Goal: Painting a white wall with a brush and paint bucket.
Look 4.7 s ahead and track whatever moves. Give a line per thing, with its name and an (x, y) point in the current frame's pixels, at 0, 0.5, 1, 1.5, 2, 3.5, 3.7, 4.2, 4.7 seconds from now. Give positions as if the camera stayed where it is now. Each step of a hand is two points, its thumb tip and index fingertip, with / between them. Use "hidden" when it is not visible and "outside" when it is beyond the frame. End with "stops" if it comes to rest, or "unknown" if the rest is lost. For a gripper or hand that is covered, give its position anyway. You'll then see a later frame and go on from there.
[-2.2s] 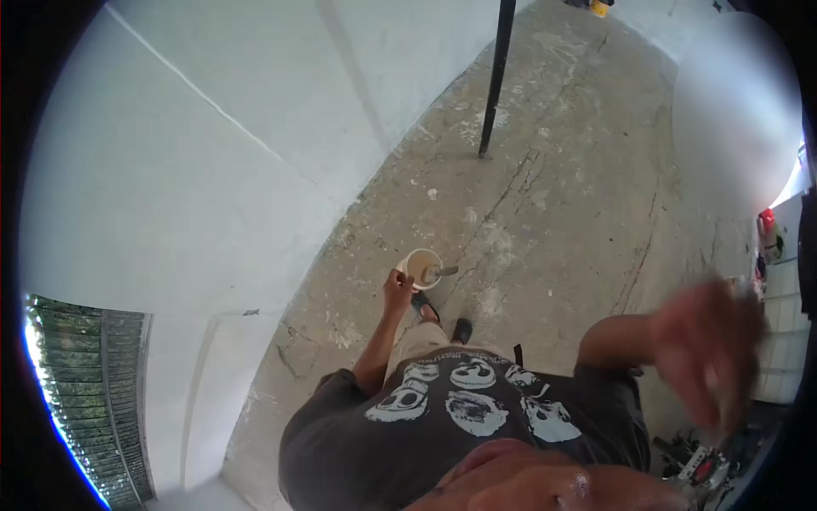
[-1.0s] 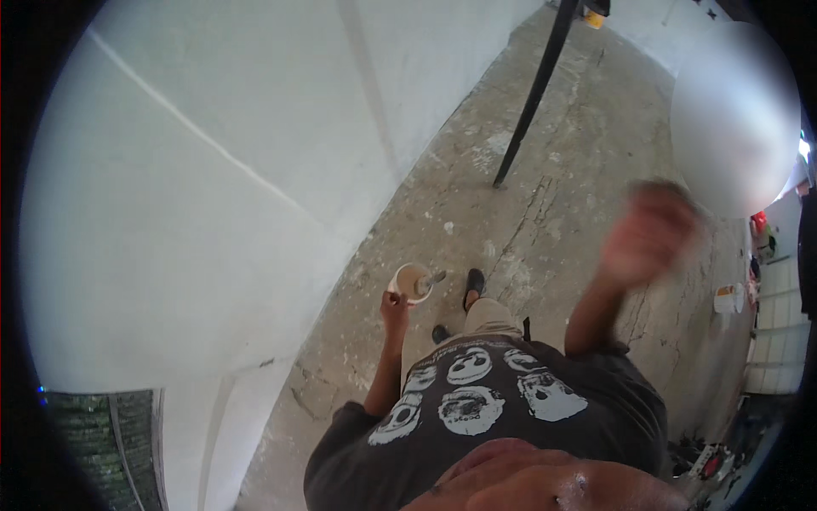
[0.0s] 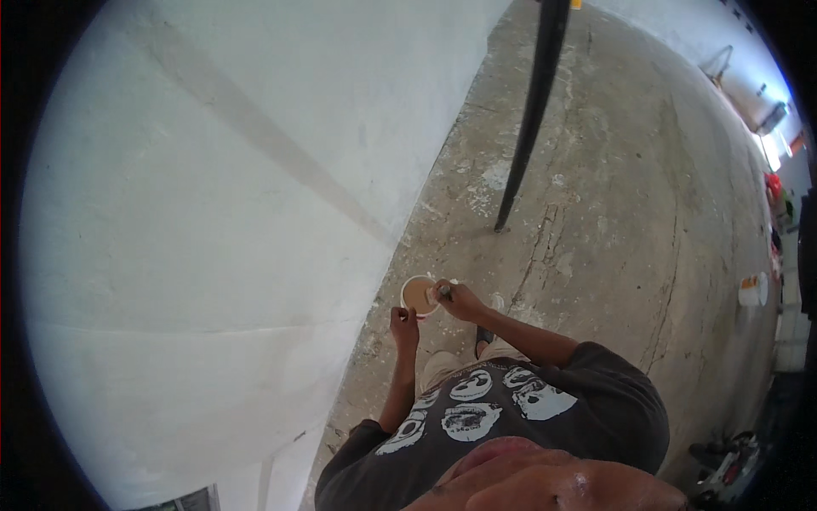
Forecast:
small white paint bucket: (420, 296) (388, 204) (373, 177) (379, 188) (384, 192) (364, 198) (366, 197) (366, 219) (359, 258)
paintbrush with dark handle: (440, 293) (413, 189) (397, 156) (390, 172) (401, 165) (415, 140) (419, 131) (419, 139) (419, 142)
left hand: (411, 309)/(406, 315) (381, 214)/(377, 221) (369, 182)/(364, 188) (371, 195)/(365, 198) (376, 199)/(370, 202) (358, 204)/(352, 209) (359, 204)/(354, 209) (362, 222)/(355, 225) (355, 257)/(347, 262)
right hand: (433, 295)/(435, 291) (417, 190)/(418, 192) (406, 148)/(407, 153) (394, 168)/(400, 170) (400, 159)/(413, 170) (425, 136)/(425, 140) (432, 126)/(427, 131) (434, 134)/(429, 139) (435, 140)/(429, 140)

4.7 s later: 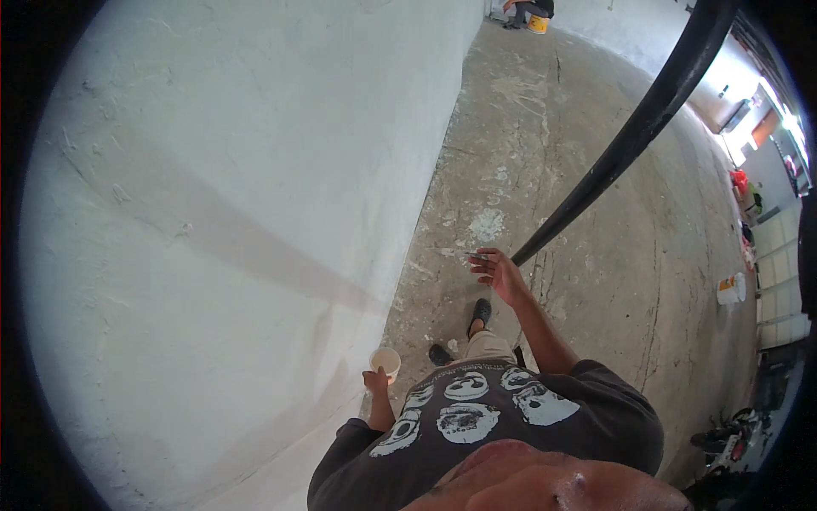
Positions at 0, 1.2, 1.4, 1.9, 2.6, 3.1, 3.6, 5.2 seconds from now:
small white paint bucket: (386, 365) (395, 357) (391, 357) (387, 367) (393, 363) (394, 348) (392, 341) (412, 250)
paintbrush with dark handle: (471, 255) (471, 255) (469, 253) (465, 256) (458, 240) (416, 229) (437, 273) (395, 172)
left hand: (382, 366)/(372, 371) (391, 358)/(383, 365) (387, 359)/(378, 364) (383, 369)/(373, 373) (387, 367)/(379, 375) (389, 353)/(382, 359) (386, 346)/(379, 352) (407, 257)/(400, 265)
right hand: (493, 255)/(481, 251) (485, 259)/(478, 266) (483, 260)/(476, 266) (478, 263)/(474, 269) (479, 269)/(471, 253) (442, 250)/(439, 242) (455, 281)/(461, 285) (416, 183)/(421, 181)

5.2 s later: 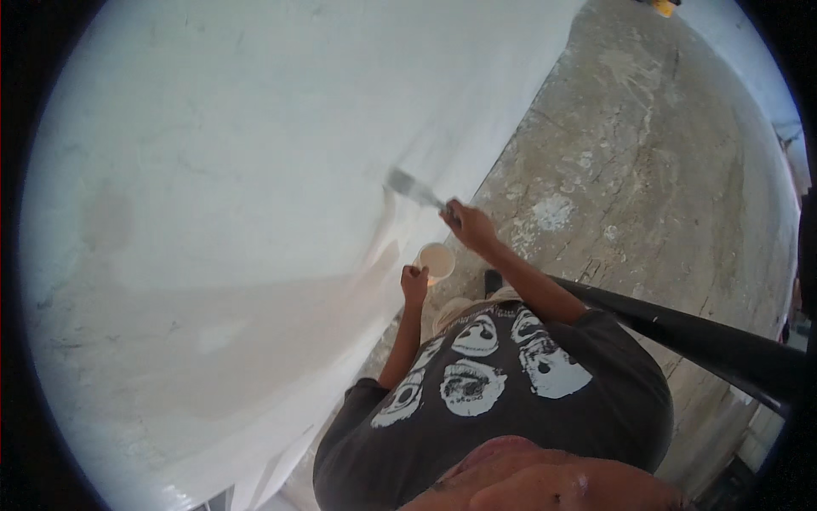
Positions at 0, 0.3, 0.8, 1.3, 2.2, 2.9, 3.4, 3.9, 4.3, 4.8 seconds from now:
small white paint bucket: (435, 262) (435, 262) (436, 256) (440, 248) (443, 252) (451, 249) (444, 256) (441, 260) (444, 259) (446, 268)
paintbrush with dark handle: (425, 197) (463, 215) (423, 177) (464, 180) (478, 183) (438, 146) (451, 186) (428, 164) (456, 190) (432, 188)
left hand: (426, 269)/(418, 274) (424, 269)/(416, 275) (427, 259)/(419, 265) (433, 252)/(424, 257) (434, 256)/(426, 263) (442, 252)/(434, 258) (437, 259)/(430, 266) (433, 263)/(426, 270) (437, 263)/(430, 269) (438, 270)/(431, 277)
right hand: (445, 219)/(454, 213) (469, 226)/(477, 222) (448, 200)/(456, 193) (477, 192)/(486, 190) (488, 190)/(496, 190) (466, 169)/(472, 165) (466, 197)/(474, 193) (456, 191)/(463, 185) (473, 207)/(480, 203) (459, 212)/(466, 206)

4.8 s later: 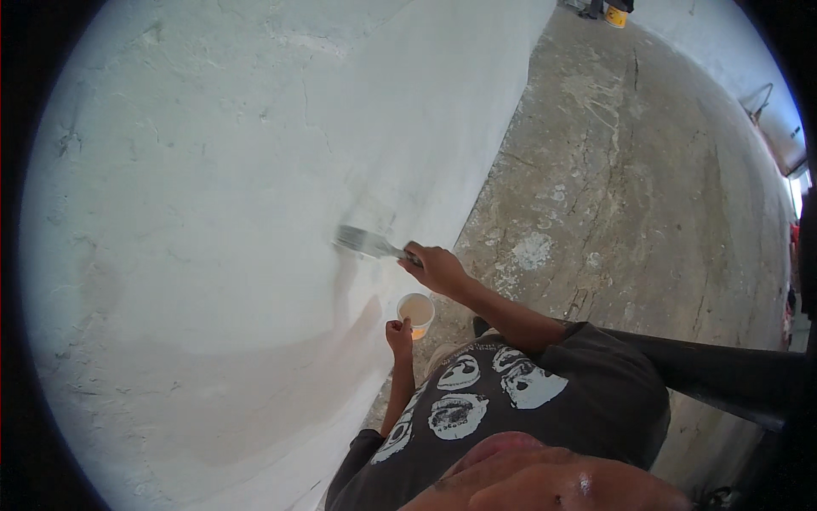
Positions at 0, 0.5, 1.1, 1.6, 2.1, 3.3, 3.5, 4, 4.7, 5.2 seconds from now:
small white paint bucket: (415, 314) (413, 296) (417, 305) (423, 302) (418, 301) (423, 306) (423, 303) (427, 302) stops
paintbrush with dark handle: (378, 245) (383, 216) (408, 235) (403, 233) (360, 206) (435, 236) (389, 192) (435, 231) (436, 231) (404, 178)
left hand: (407, 317)/(401, 324) (405, 302)/(398, 310) (411, 309)/(404, 316) (415, 305)/(408, 312) (410, 303)/(404, 309) (415, 310)/(408, 316) (416, 307)/(409, 313) stops
right hand: (403, 264)/(412, 258) (411, 237)/(420, 229) (427, 246)/(435, 242) (423, 249)/(431, 244) (389, 231)/(398, 219) (440, 237)/(449, 232) (412, 209)/(419, 202) (440, 235)/(447, 228) (442, 236)/(449, 230) (423, 199)/(429, 190)

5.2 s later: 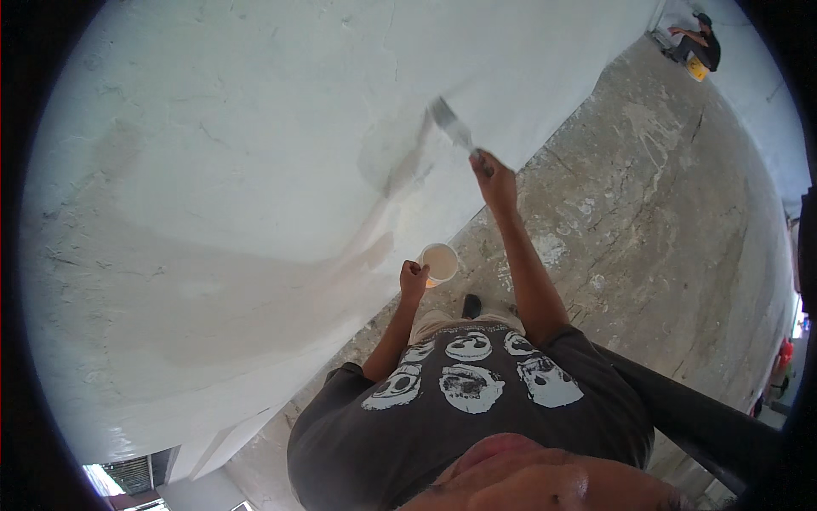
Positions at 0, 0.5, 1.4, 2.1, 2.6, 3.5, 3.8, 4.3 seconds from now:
small white paint bucket: (438, 263) (434, 265) (418, 270) (406, 343) (407, 408) (491, 504) (503, 501) (491, 500)
paintbrush with dark handle: (461, 134) (466, 120) (485, 136) (447, 282) (471, 321) (355, 510) (405, 502) outside
left hand: (428, 266)/(418, 270) (425, 267)/(415, 271) (409, 276)/(401, 282) (405, 350)/(399, 356) (408, 415)/(407, 418) (494, 504)/(499, 504) (507, 502)/(513, 501) (497, 502)/(502, 501)
right hand: (474, 161)/(481, 154) (481, 143)/(490, 135) (488, 172)/(494, 164) (455, 308)/(461, 295) (462, 331)/(470, 322) (376, 508)/(371, 501) (408, 501)/(414, 498) outside

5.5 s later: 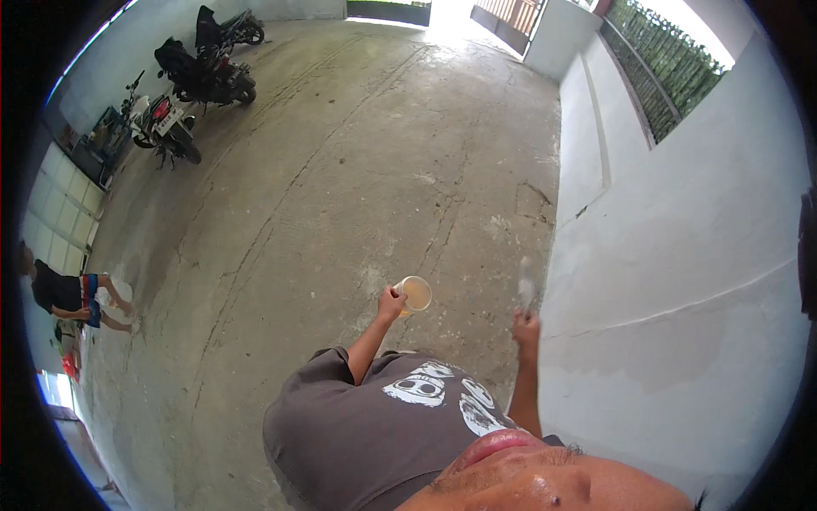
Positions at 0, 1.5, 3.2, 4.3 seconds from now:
small white paint bucket: (412, 295) (457, 304) (535, 322) (623, 394)
paintbrush with dark handle: (526, 293) (590, 345) (507, 447) (632, 483)
left hand: (405, 295)/(395, 295) (455, 302)/(445, 298) (533, 320)/(527, 316) (626, 391)/(622, 385)
right hand: (519, 309)/(520, 318) (573, 362)/(569, 370) (511, 436)/(504, 439) (625, 485)/(619, 487)

